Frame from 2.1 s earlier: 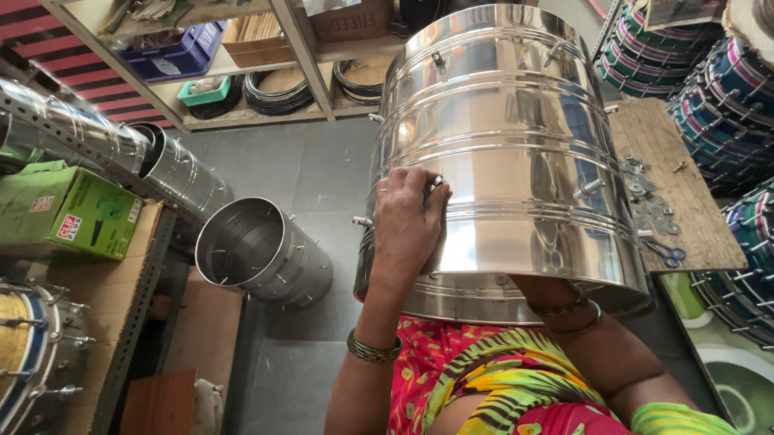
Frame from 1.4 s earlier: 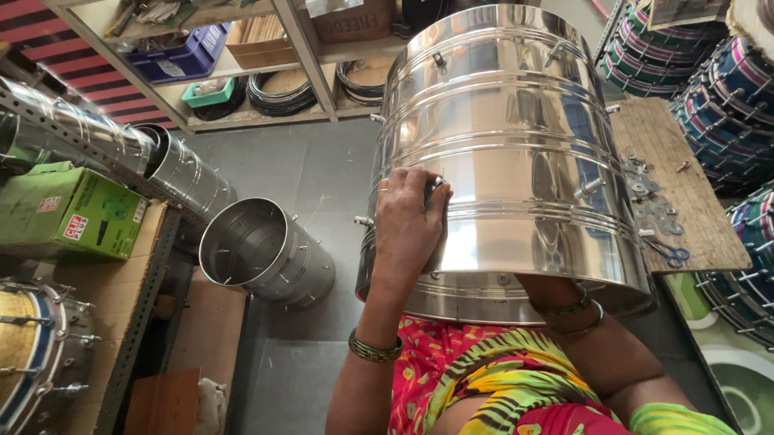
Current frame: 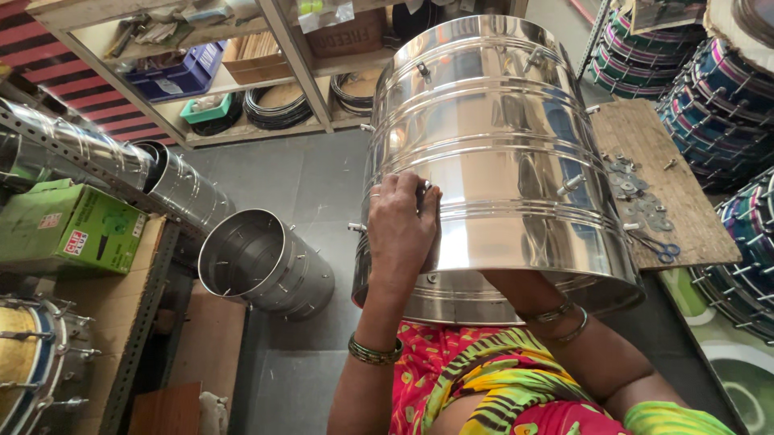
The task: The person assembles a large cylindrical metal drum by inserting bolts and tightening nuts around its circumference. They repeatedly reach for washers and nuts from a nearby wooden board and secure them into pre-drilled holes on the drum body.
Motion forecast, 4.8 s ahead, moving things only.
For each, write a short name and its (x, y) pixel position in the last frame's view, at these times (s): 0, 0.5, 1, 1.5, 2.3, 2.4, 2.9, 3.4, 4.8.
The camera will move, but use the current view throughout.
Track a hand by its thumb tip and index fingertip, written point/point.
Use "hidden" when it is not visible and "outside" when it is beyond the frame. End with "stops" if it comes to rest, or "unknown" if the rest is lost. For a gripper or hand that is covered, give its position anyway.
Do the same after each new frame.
large polished steel drum shell: (492, 169) (489, 169) (488, 166) (488, 165) (489, 167) (489, 166) (487, 168) (483, 167) (468, 170)
left hand: (436, 190)/(420, 188) (437, 191)/(421, 187) (434, 190)/(420, 186) (434, 186)/(418, 183) (435, 188)/(419, 186) (435, 189)/(419, 186) (434, 185)/(420, 182) (431, 181)/(418, 185) (407, 183)/(407, 171)
right hand: (465, 223)/(463, 204) (475, 220)/(474, 198) (470, 222)/(474, 192) (466, 215)/(476, 180) (462, 222)/(465, 198) (472, 222)/(474, 195) (491, 206)/(485, 181) (512, 198)/(506, 175) (486, 205)/(482, 190)

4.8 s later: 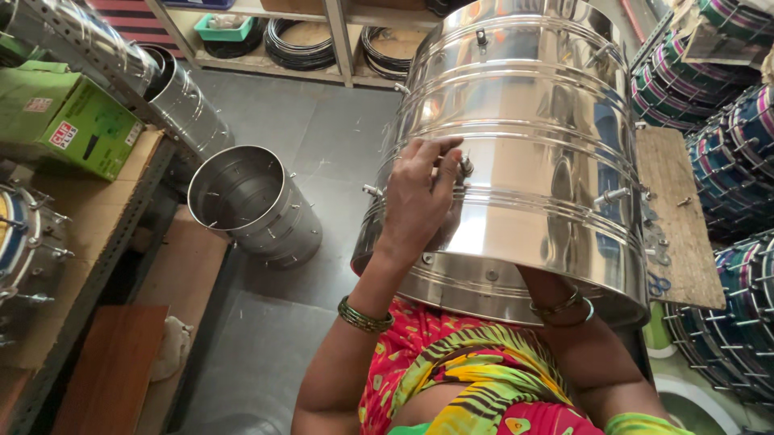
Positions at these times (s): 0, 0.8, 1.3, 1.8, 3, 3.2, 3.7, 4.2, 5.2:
left hand: (455, 153)/(458, 141) (471, 168)/(469, 155) (474, 169)/(471, 152) (466, 266)/(466, 266) (455, 199)/(447, 178) (452, 199)/(445, 176) (446, 192)/(436, 168) (412, 182)/(434, 162) (452, 197)/(444, 173)
right hand: (511, 200)/(511, 183) (517, 203)/(510, 188) (516, 204)/(507, 189) (525, 198)/(508, 184) (530, 194)/(519, 177) (532, 194)/(519, 177) (529, 199)/(514, 184) (538, 194)/(518, 180) (518, 195)/(509, 179)

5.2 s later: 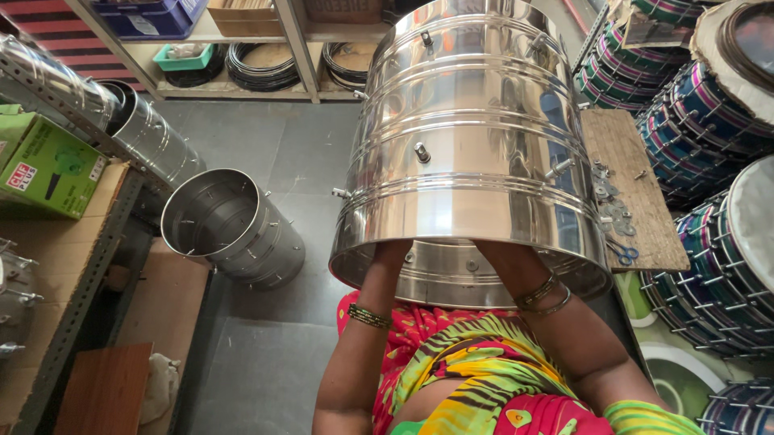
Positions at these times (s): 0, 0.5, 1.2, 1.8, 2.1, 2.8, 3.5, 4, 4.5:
left hand: (419, 196)/(409, 174) (411, 199)/(404, 177) (416, 207)/(411, 194) (411, 149)/(404, 125) (419, 151)/(419, 142) (429, 157)/(420, 150) stops
right hand: (480, 186)/(470, 173) (477, 179)/(466, 165) (457, 196)/(464, 173) (471, 187)/(467, 170) (459, 200)/(462, 182) (462, 209)/(461, 192) (456, 215)/(458, 196) stops

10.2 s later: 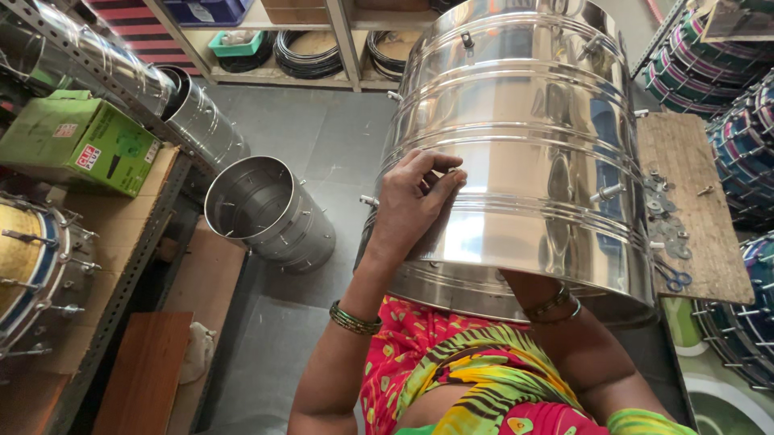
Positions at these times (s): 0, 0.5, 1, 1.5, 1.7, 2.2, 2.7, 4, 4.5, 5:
right hand: (492, 220)/(497, 200) (495, 218)/(496, 198) (502, 213)/(495, 196) (495, 215)/(493, 195) (508, 209)/(498, 190) (504, 210)/(497, 189) (517, 206)/(499, 191) (519, 205)/(502, 190) (517, 204)/(501, 189) (485, 212)/(493, 190)

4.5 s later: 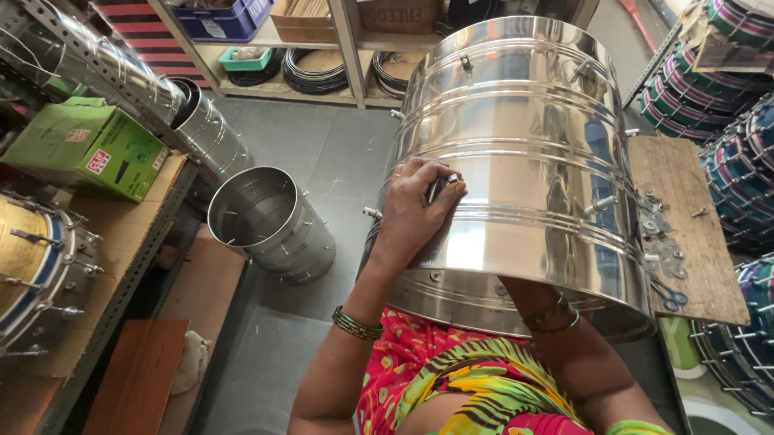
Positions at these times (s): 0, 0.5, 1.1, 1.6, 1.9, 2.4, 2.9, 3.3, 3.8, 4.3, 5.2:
large polished steel drum shell: (512, 173) (512, 173) (511, 172) (511, 171) (511, 171) (512, 173) (511, 178) (508, 179) (507, 186) (503, 176) (490, 182)
small chrome drum lug: (451, 180) (452, 180) (450, 179) (451, 178) (451, 178) (452, 178) (448, 177) (447, 174) (449, 178) (449, 190) (460, 193)
left hand: (462, 187)/(451, 175) (462, 186)/(451, 174) (460, 185)/(451, 174) (460, 186)/(451, 173) (460, 186)/(452, 175) (460, 186)/(452, 174) (458, 186)/(454, 178) (456, 188)/(452, 179) (446, 190)/(441, 180) (439, 189)/(436, 185) (358, 295)/(349, 280)
right hand: (516, 215)/(501, 201) (485, 223)/(493, 201) (491, 221)/(487, 202) (485, 220)/(493, 199) (486, 224)/(488, 202) (503, 220)/(501, 203) (528, 208)/(512, 193) (533, 203)/(517, 191) (530, 194)/(514, 186) (540, 183)/(523, 181) (517, 317)/(512, 328)

